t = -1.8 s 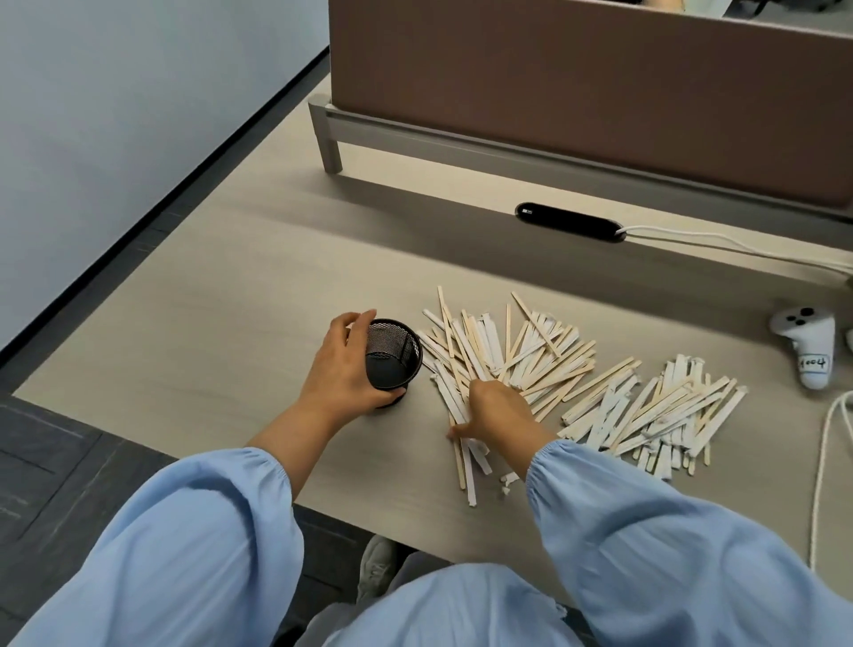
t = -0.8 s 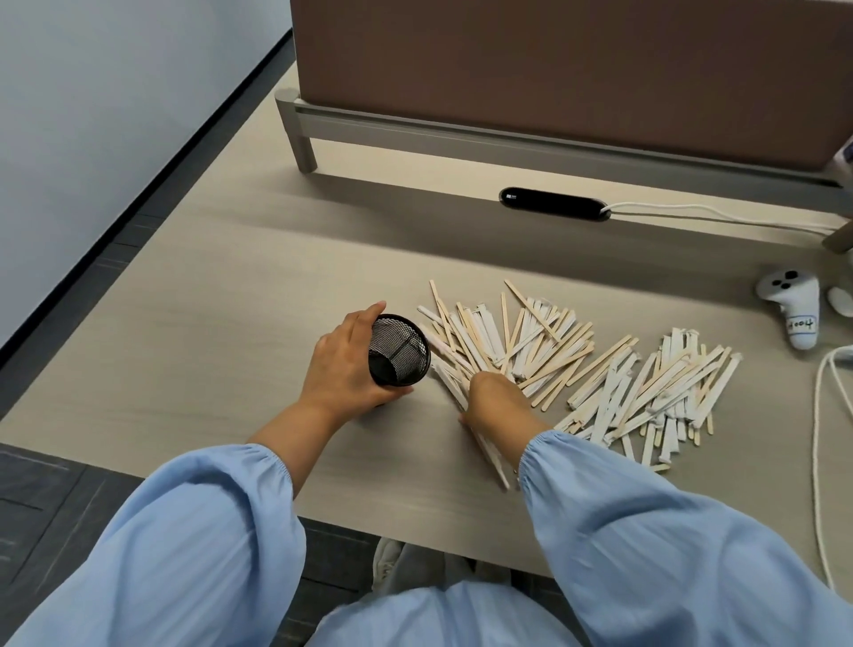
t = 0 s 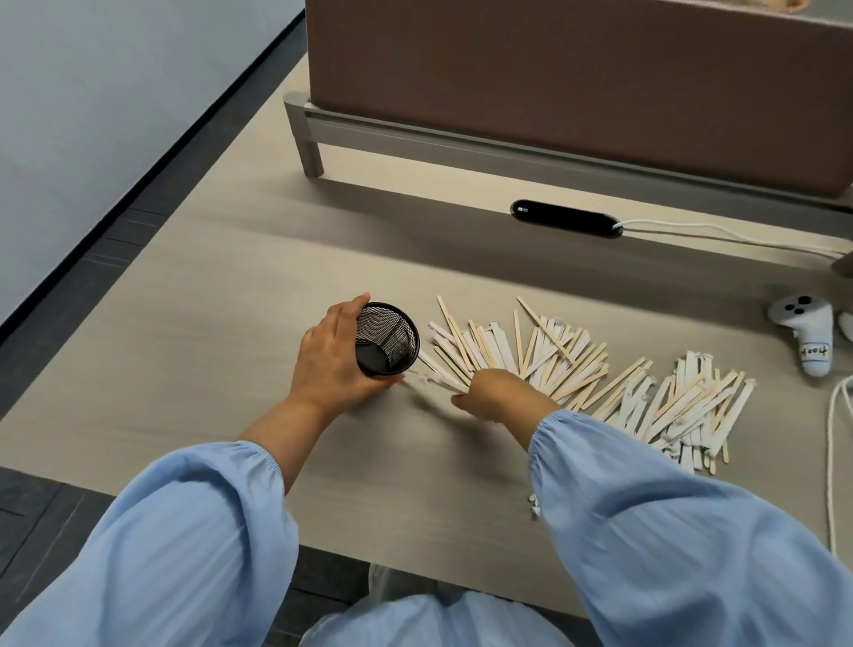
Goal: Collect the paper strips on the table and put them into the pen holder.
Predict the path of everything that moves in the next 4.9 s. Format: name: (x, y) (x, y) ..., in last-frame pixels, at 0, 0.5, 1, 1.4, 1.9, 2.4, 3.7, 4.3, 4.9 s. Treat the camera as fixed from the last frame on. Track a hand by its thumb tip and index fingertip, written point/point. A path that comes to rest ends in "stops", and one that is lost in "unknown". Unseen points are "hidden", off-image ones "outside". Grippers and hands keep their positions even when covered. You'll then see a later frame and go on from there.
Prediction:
black mesh pen holder: (381, 341) (348, 326) (349, 315) (349, 318) (372, 316) (395, 315) (434, 317) (453, 309) (471, 295)
bunch of paper strips and wooden stirrers: (467, 391) (438, 356) (423, 345) (421, 347) (462, 348) (463, 343) (508, 309) (570, 234) (512, 251)
left hand: (402, 372)/(366, 295) (368, 353)/(332, 278) (369, 342)/(337, 267) (369, 345)/(338, 271) (388, 343)/(366, 269) (411, 342)/(387, 269) (452, 350)/(424, 271) (467, 341)/(448, 258) (504, 319)/(454, 231)
right hand: (458, 393)/(486, 410) (447, 369)/(449, 350) (410, 354)/(424, 337) (421, 348)/(424, 342) (433, 366)/(469, 349) (463, 346)/(464, 339) (493, 315)/(495, 320) (558, 197)/(558, 218) (480, 241)/(480, 244)

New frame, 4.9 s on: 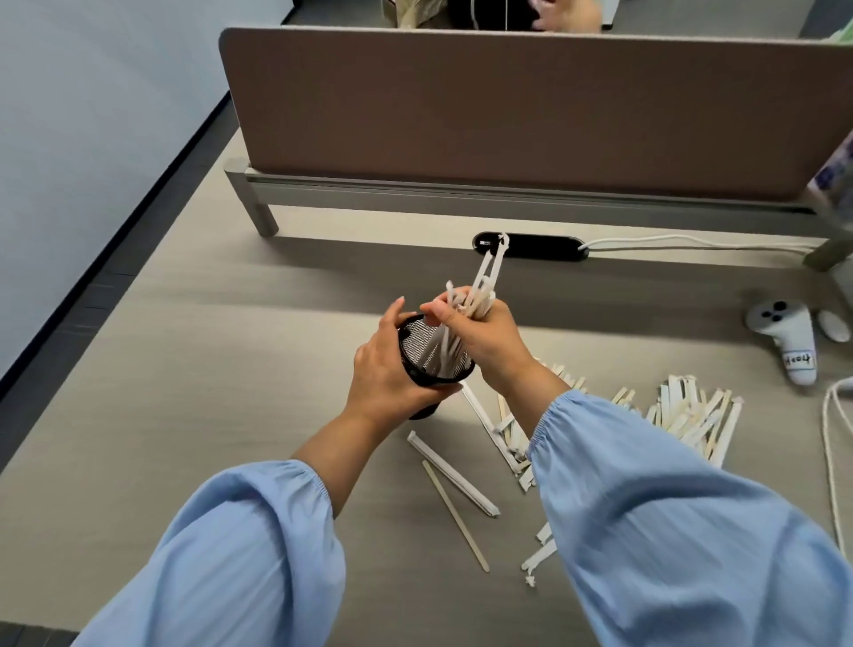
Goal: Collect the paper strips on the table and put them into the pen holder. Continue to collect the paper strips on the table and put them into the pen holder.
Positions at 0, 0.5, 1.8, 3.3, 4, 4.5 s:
black mesh pen holder: (429, 363) (420, 360) (368, 364) (350, 439) (367, 427) (393, 393)
bunch of paper strips and wooden stirrers: (465, 313) (453, 338) (399, 356) (391, 435) (407, 422) (424, 387)
left hand: (466, 385)/(404, 296) (451, 388)/(400, 305) (400, 388)/(357, 319) (384, 465)/(358, 388) (402, 450)/(373, 375) (422, 415)/(386, 347)
right hand: (431, 305)/(431, 309) (474, 270)/(453, 270) (432, 361)/(439, 367) (438, 469)/(460, 460) (487, 423)/(491, 417) (470, 405)/(477, 405)

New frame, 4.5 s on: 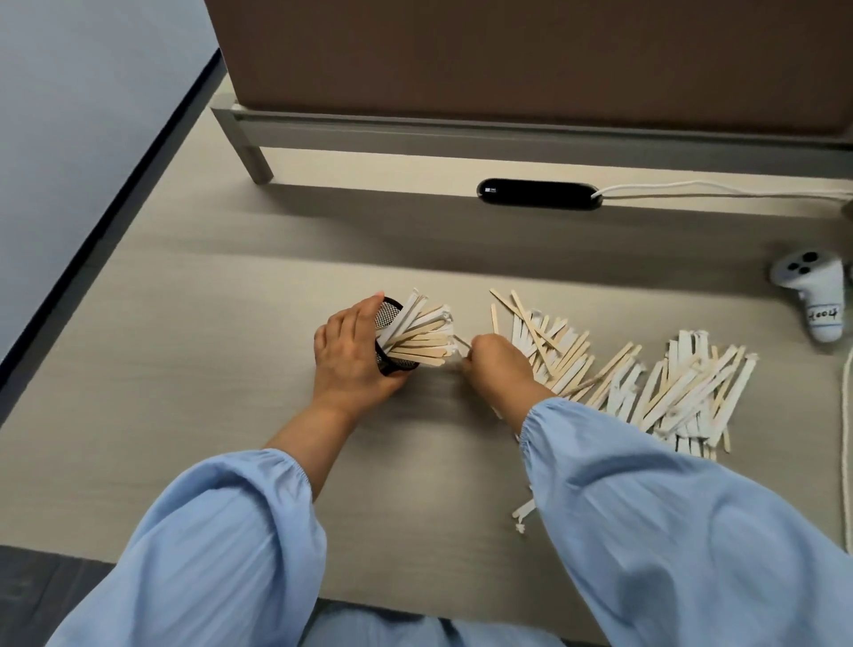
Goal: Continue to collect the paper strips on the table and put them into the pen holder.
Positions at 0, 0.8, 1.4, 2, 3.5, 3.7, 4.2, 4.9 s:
black mesh pen holder: (384, 340) (429, 308) (420, 307) (409, 298) (433, 294) (433, 295) (431, 294) (463, 298)
bunch of paper strips and wooden stirrers: (416, 335) (459, 306) (448, 308) (437, 300) (470, 299) (471, 299) (468, 298) (492, 310)
bunch of paper strips and wooden stirrers: (546, 351) (542, 347) (518, 333) (504, 321) (521, 324) (519, 327) (514, 331) (529, 197)
left hand: (414, 363)/(377, 293) (454, 332)/(427, 266) (438, 339)/(422, 263) (428, 326)/(411, 256) (458, 324)/(442, 254) (458, 323)/(444, 254) (458, 323)/(442, 254) (494, 333)/(458, 257)
right hand: (467, 356)/(475, 357) (537, 303)/(537, 303) (489, 350)/(529, 324) (523, 342)/(524, 331) (536, 351)/(534, 346) (538, 348)/(539, 337) (532, 347)/(533, 335) (533, 195)/(513, 222)

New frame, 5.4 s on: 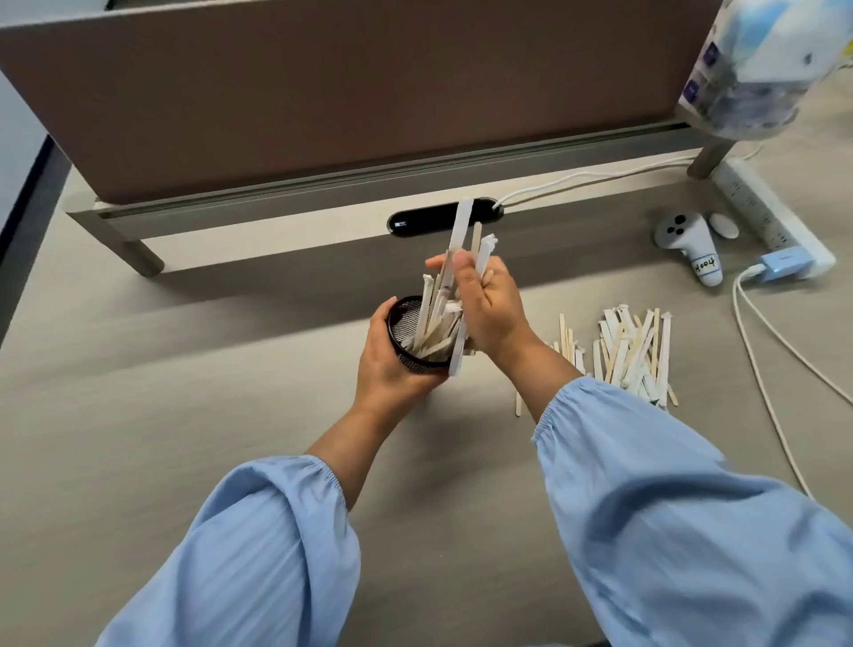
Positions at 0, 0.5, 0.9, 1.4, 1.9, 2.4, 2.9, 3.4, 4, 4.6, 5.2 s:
black mesh pen holder: (414, 341) (416, 342) (408, 346) (411, 349) (407, 341) (399, 334) (370, 318) (360, 310) (433, 339) stops
bunch of paper strips and wooden stirrers: (452, 293) (449, 306) (441, 323) (447, 339) (441, 333) (429, 328) (402, 308) (392, 297) (468, 335) stops
bunch of paper strips and wooden stirrers: (568, 347) (568, 347) (568, 347) (568, 347) (568, 347) (568, 347) (568, 347) (568, 347) (575, 374) (558, 372) (538, 357)
left hand: (459, 367)/(399, 300) (460, 365)/(403, 300) (454, 376)/(400, 306) (439, 384)/(405, 310) (440, 374)/(397, 299) (440, 361)/(386, 295) (408, 337)/(346, 284) (402, 326)/(337, 279) (472, 369)/(418, 302) (464, 371)/(415, 303) (463, 371)/(416, 301)
right hand: (454, 243)/(420, 265) (461, 267)/(440, 266) (413, 322)/(433, 280) (472, 269)/(459, 272) (457, 275)/(469, 248) (436, 290)/(437, 270) (484, 312)/(488, 294) (483, 318)/(480, 310) (558, 344)/(570, 342) (518, 375)/(554, 346) (520, 378)/(530, 364)

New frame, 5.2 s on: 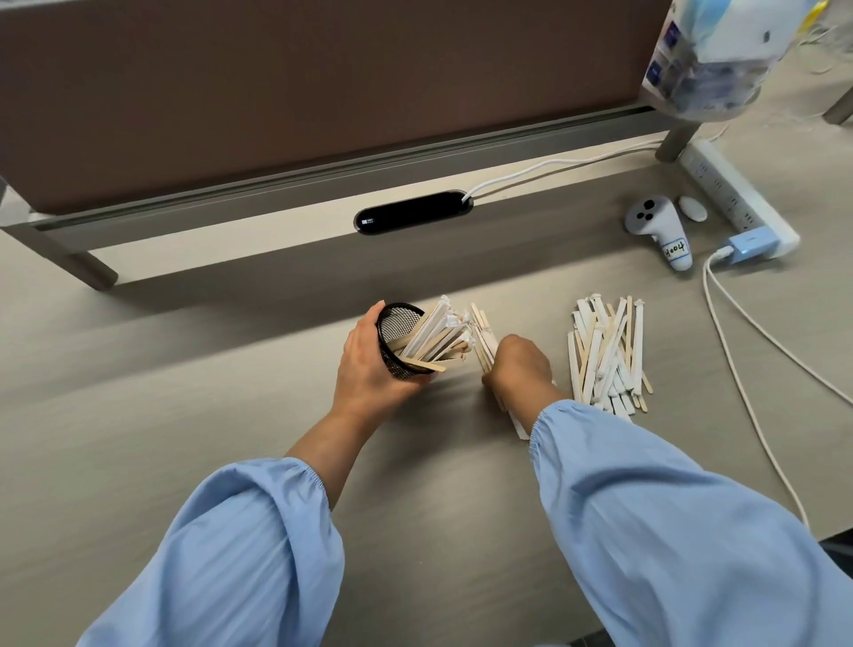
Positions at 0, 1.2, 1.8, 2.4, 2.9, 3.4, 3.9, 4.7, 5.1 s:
black mesh pen holder: (397, 341) (390, 347) (480, 349) (537, 347) (525, 358) (511, 369) (447, 396) (418, 431) (420, 428)
bunch of paper strips and wooden stirrers: (433, 336) (427, 338) (520, 354) hidden hidden hidden hidden hidden hidden
bunch of paper strips and wooden stirrers: (496, 364) (501, 349) (584, 238) (586, 302) (543, 331) (522, 348) (470, 367) (444, 398) (448, 398)
left hand: (434, 373)/(383, 303) (430, 376)/(373, 310) (521, 384)/(472, 306) (592, 370)/(529, 312) (576, 377)/(506, 322) (565, 387)/(484, 330) (500, 406)/(416, 365) (473, 441)/(388, 398) (475, 442)/(395, 393)
right hand: (495, 374)/(505, 359) (500, 346)/(502, 341) (566, 183)/(564, 232) (588, 228)/(579, 275) (580, 265)/(551, 248) (537, 293)/(520, 272) (546, 414)/(521, 403) (527, 429)/(518, 419) (512, 465)/(518, 451)

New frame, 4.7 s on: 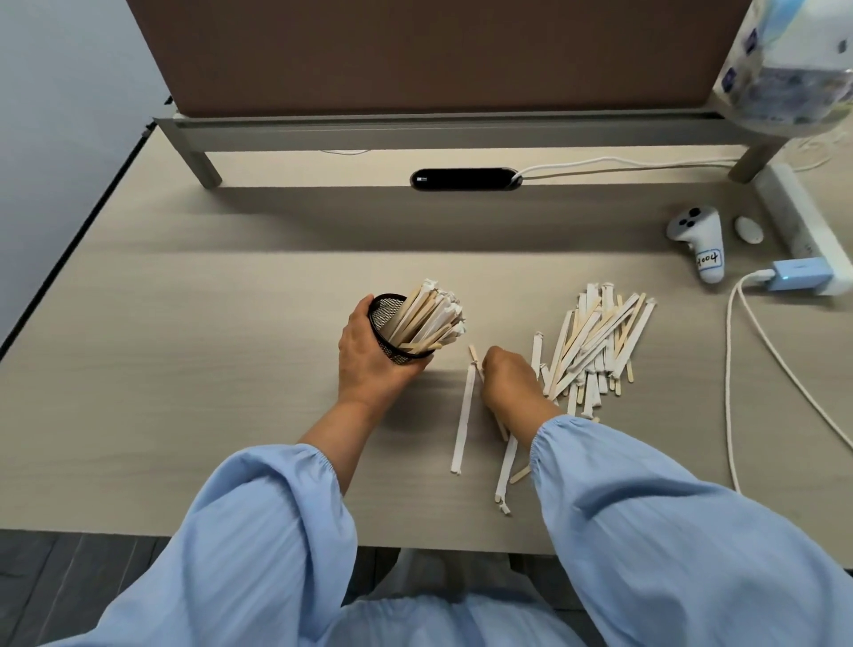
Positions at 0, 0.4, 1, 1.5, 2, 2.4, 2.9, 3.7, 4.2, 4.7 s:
black mesh pen holder: (392, 331) (395, 330) (419, 330) (456, 333) (446, 331) (443, 320) (457, 304) (508, 275) (530, 268) (523, 272)
bunch of paper strips and wooden stirrers: (426, 320) (430, 322) (454, 323) (490, 329) (481, 326) (476, 316) (490, 301) (539, 277) (561, 271) (555, 273)
bunch of paper strips and wooden stirrers: (596, 341) (596, 341) (596, 341) (596, 341) (596, 341) (596, 341) (596, 341) (601, 329) (611, 318) (682, 255)
left hand: (435, 353)/(376, 299) (436, 355)/(383, 297) (456, 358)/(406, 296) (491, 362)/(445, 298) (486, 360)/(436, 296) (475, 350)/(431, 285) (485, 335)/(446, 267) (536, 305)/(503, 239) (555, 300)/(525, 231) (547, 304)/(516, 235)
right hand: (495, 372)/(492, 366) (471, 397)/(483, 391) (511, 385)/(522, 377) (517, 444)/(538, 418) (539, 383)/(546, 371) (532, 347)/(536, 347) (548, 333)/(554, 328) (569, 325)/(636, 332) (596, 311)/(612, 317) (653, 230)/(657, 246)

